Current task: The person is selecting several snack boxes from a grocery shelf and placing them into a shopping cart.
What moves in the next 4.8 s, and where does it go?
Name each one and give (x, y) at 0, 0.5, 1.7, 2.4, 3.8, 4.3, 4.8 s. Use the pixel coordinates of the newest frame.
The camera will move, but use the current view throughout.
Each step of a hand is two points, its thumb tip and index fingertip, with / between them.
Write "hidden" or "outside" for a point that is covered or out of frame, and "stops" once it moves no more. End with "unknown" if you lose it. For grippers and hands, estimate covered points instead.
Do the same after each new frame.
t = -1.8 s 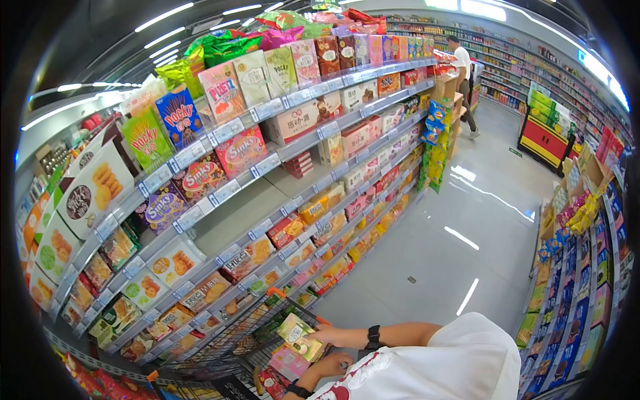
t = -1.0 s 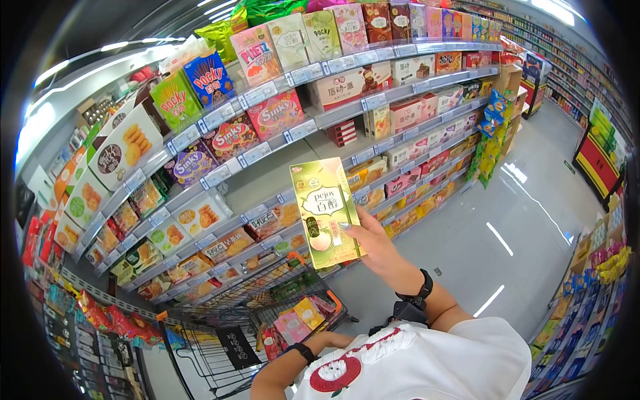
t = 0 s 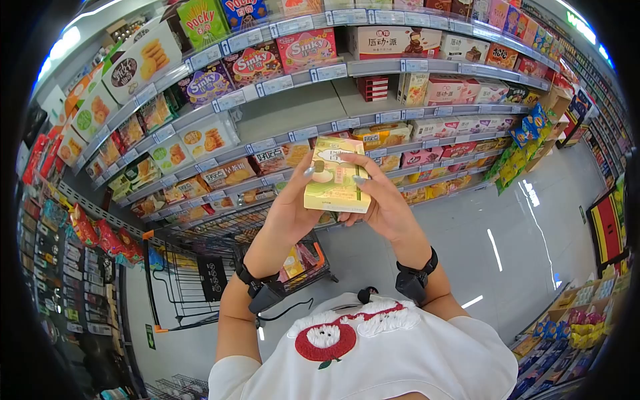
green Pejoy biscuit box: (338, 175) (371, 189) (306, 173) (253, 135) (259, 121) stops
left hand: (307, 172)/(321, 152) (351, 191)/(358, 168) (291, 204)/(277, 174) (247, 138)/(240, 127) (256, 127)/(247, 123) stops
right hand: (362, 181)/(348, 157) (397, 189)/(378, 177) (316, 190)/(317, 177) (268, 131)/(259, 117) (267, 118)/(276, 117) stops

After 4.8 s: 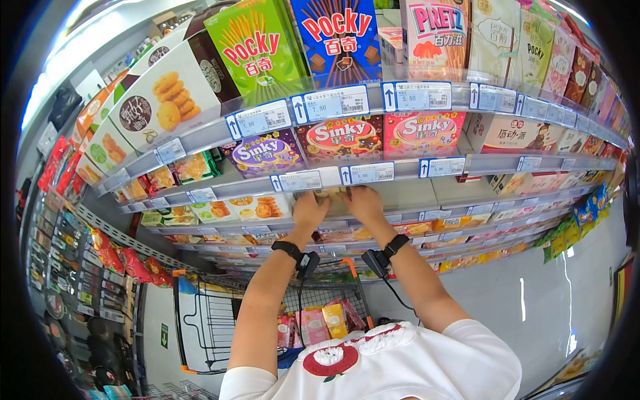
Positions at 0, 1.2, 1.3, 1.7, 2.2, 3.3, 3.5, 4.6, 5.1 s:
yellow biscuit box: (335, 320) (335, 320) (335, 320) (335, 320) (338, 322) (342, 327) (342, 328) (360, 336) (450, 362)
left hand: (327, 198)/(314, 189) (314, 213)/(302, 193) (304, 227)/(297, 211) (295, 304)/(293, 301) (335, 336)/(335, 331) (332, 336)/(331, 330) (334, 337)/(334, 338) (351, 329)/(359, 329) (448, 363)/(452, 365)
right hand: (341, 194)/(352, 190) (340, 195)/(349, 187) (342, 194)/(351, 183) (306, 296)/(300, 290) (340, 328)/(345, 322) (345, 339)/(349, 331) (343, 338)/(349, 330) (376, 339)/(369, 336) (481, 372)/(473, 370)

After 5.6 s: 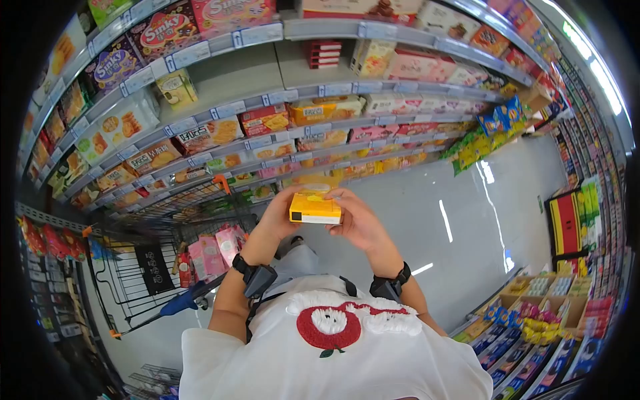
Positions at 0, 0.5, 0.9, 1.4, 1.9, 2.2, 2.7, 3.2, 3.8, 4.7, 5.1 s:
yellow biscuit box: (316, 205) (236, 140) (214, 110) (235, 62) (230, 70) stops
left hand: (300, 186)/(314, 186) (225, 149)/(237, 142) (214, 135)/(199, 122) (235, 84)/(221, 68) (228, 88)/(219, 81) (229, 89)/(220, 85) (227, 90)/(220, 87) (227, 87)/(220, 82) (227, 88)/(219, 82) (217, 91)/(215, 88) (217, 89)/(215, 82)
right hand: (341, 197)/(330, 196) (260, 138)/(264, 125) (243, 121)/(243, 105) (244, 69)/(243, 64) (233, 69)/(232, 70) (230, 75)/(231, 77) (227, 80)/(229, 76) (230, 78)/(230, 73) (231, 79)/(228, 75) (234, 76)/(233, 69) (233, 82)/(231, 75)

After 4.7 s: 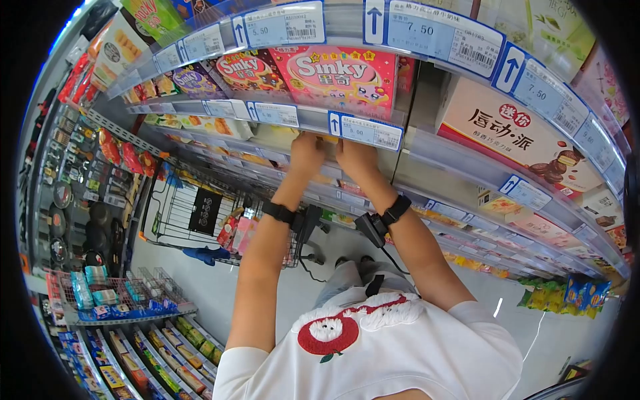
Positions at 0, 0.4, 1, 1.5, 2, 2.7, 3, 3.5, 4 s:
green Pejoy biscuit box: (279, 131) (279, 131) (279, 131) (276, 125) (278, 120) (274, 120) (274, 120) (269, 122) (269, 122)
yellow biscuit box: (329, 139) (326, 136) (313, 131) (315, 130) (313, 130) (306, 128) stops
left hand: (319, 141)/(318, 135) (318, 141)/(321, 128) (313, 149)/(305, 127) (287, 130)/(260, 117) (290, 122)/(261, 107) (286, 123)/(256, 107) stops
right hand: (341, 138)/(344, 126) (338, 143)/(341, 130) (323, 145)/(318, 124) (322, 148)/(320, 128) (322, 148)/(316, 131) (316, 146)/(308, 129) (314, 147)/(308, 127) (319, 146)/(314, 122) (319, 143)/(312, 122)

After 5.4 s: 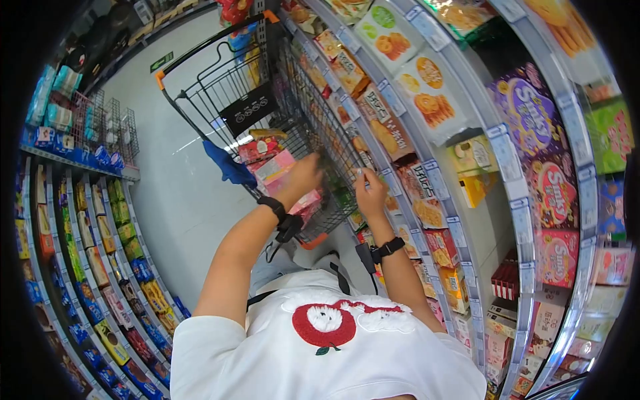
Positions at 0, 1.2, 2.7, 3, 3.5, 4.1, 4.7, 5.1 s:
pink Pejoy biscuit box: (283, 180) (288, 179) (449, 289) (458, 303) (474, 319) (458, 315) (450, 323) (478, 338)
left hand: (319, 171)/(318, 156) (279, 194)/(275, 184) (436, 262)/(438, 283) (449, 278)/(449, 299) (450, 301)/(450, 297) (429, 307)/(437, 299) (429, 318)/(438, 307) (465, 319)/(483, 309)
right hand: (361, 175)/(357, 171) (292, 227)/(295, 227) (456, 272)/(445, 263) (463, 292)/(451, 282) (475, 316)/(482, 301) (445, 324)/(453, 308) (434, 328)/(443, 314) (470, 319)/(485, 315)

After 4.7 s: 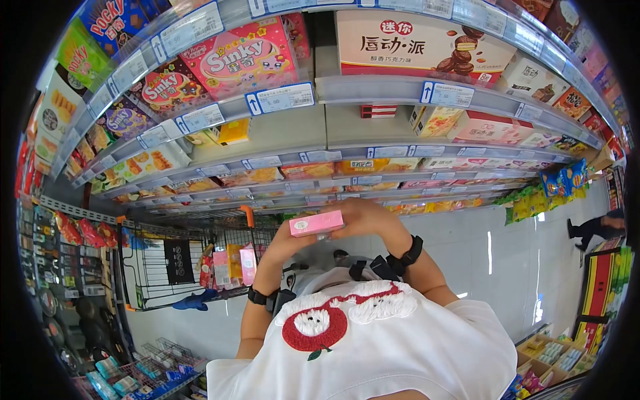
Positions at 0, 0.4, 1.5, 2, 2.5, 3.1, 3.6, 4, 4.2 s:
pink Pejoy biscuit box: (316, 224) (328, 203) (291, 119) (304, 120) stops
left hand: (316, 238)/(319, 218) (322, 202)/(313, 173) (293, 131)/(283, 121) (302, 119)/(289, 108) (306, 125)/(295, 110) (301, 126)/(292, 120) stops
right hand: (334, 238)/(321, 219) (336, 191)/(327, 171) (310, 128)/(319, 113) (316, 126)/(324, 117) (320, 128)/(327, 122) (320, 128)/(325, 122) (320, 128)/(319, 122) stops

